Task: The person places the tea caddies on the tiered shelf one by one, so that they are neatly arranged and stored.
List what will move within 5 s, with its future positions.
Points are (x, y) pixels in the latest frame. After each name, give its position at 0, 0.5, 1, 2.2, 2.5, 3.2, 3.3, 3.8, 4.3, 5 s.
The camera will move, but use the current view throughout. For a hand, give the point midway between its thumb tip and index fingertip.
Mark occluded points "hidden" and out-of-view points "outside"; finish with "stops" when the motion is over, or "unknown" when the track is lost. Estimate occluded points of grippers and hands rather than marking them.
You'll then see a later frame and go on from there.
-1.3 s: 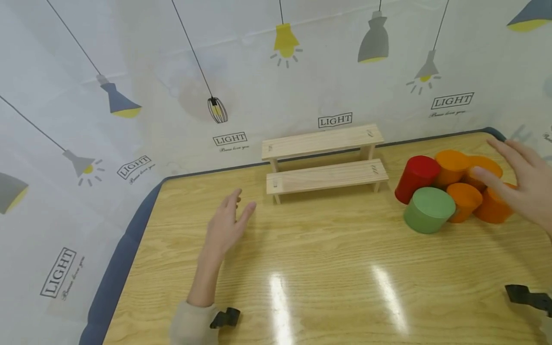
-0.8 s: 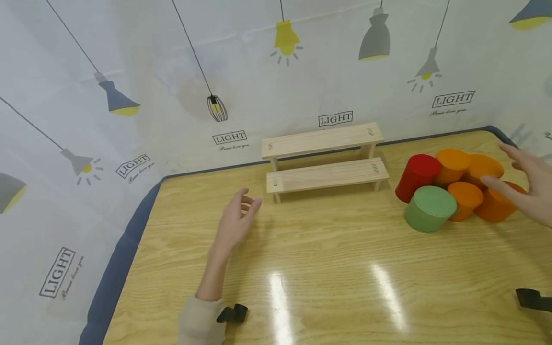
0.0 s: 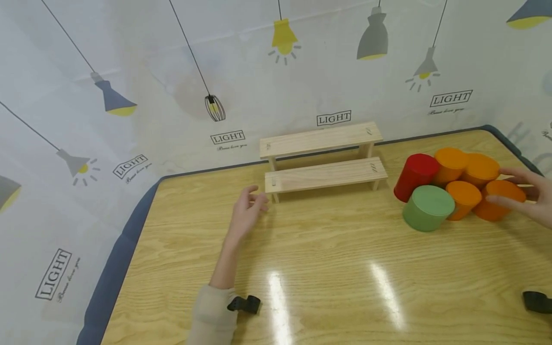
small orange tea caddy: (499, 200) (499, 200) (499, 199) (506, 170) (482, 171) (430, 167) (421, 168) (380, 170) (341, 177) (307, 176)
right hand: (484, 180) (485, 186) (484, 188) (496, 156) (476, 159) (423, 162) (414, 163) (376, 165) (336, 174) (305, 173)

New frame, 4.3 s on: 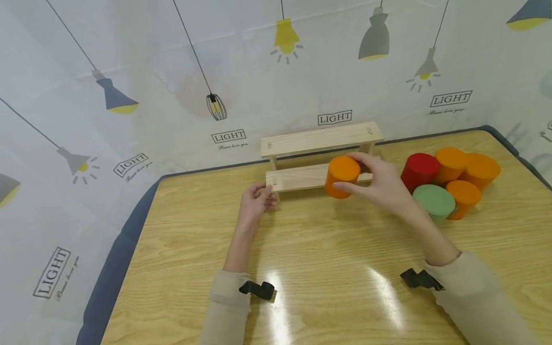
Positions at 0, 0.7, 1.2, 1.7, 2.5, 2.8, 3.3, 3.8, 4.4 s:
small orange tea caddy: (342, 176) (309, 175) (291, 173) (284, 170) stops
right hand: (338, 173) (307, 172) (289, 169) (282, 167) (289, 162) (296, 163) (317, 162) (342, 158) (388, 158)

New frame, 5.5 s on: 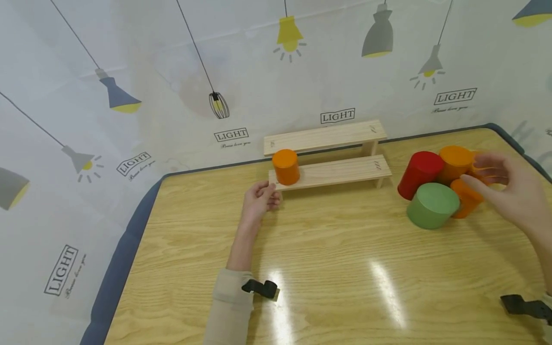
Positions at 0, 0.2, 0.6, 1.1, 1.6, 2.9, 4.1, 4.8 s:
small orange tea caddy: (466, 198) (466, 198) (466, 198) (467, 197) (475, 191) (432, 167) (351, 166) (332, 164)
right hand: (460, 169) (460, 175) (456, 182) (455, 190) (465, 181) (430, 161) (347, 159) (328, 158)

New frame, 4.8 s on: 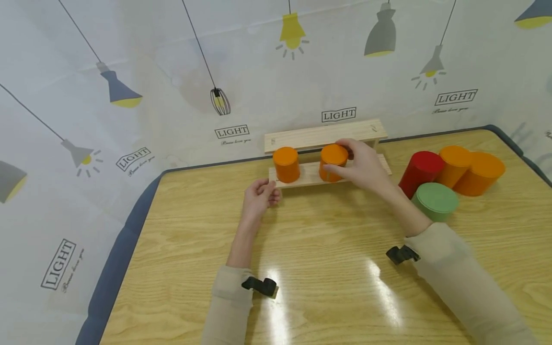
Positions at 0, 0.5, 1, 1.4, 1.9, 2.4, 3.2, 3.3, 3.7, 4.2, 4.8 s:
right hand: (328, 156) (323, 155) (321, 154) (325, 156) (338, 159) (353, 160) (389, 168) (395, 170) (412, 178) (427, 184) (427, 194)

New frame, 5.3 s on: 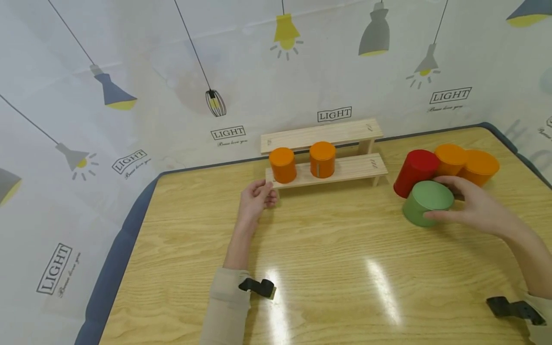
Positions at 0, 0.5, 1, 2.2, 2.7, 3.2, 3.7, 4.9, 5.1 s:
green tea caddy: (428, 203) (430, 201) (422, 192) (383, 166) (371, 162) (367, 161) (365, 156) stops
right hand: (424, 197) (425, 193) (417, 182) (378, 160) (366, 155) (360, 154) (361, 149) (380, 130) (392, 126)

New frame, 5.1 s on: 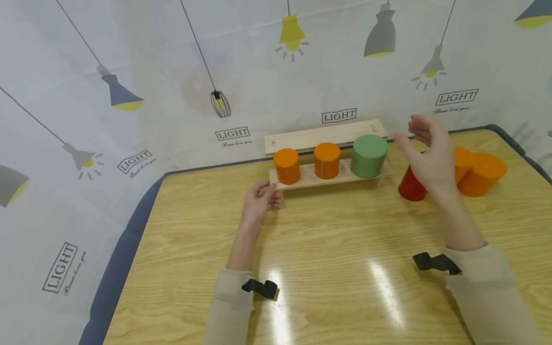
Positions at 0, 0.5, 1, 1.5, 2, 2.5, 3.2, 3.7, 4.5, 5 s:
wide orange tea caddy: (482, 174) (482, 174) (482, 174) (482, 174) (483, 174) (485, 175) (505, 157) (516, 147) (479, 147) (442, 154)
right hand: (397, 127) (432, 132) (463, 141) (480, 152) (475, 160) (473, 165) (500, 146) (516, 134) (479, 134) (441, 142)

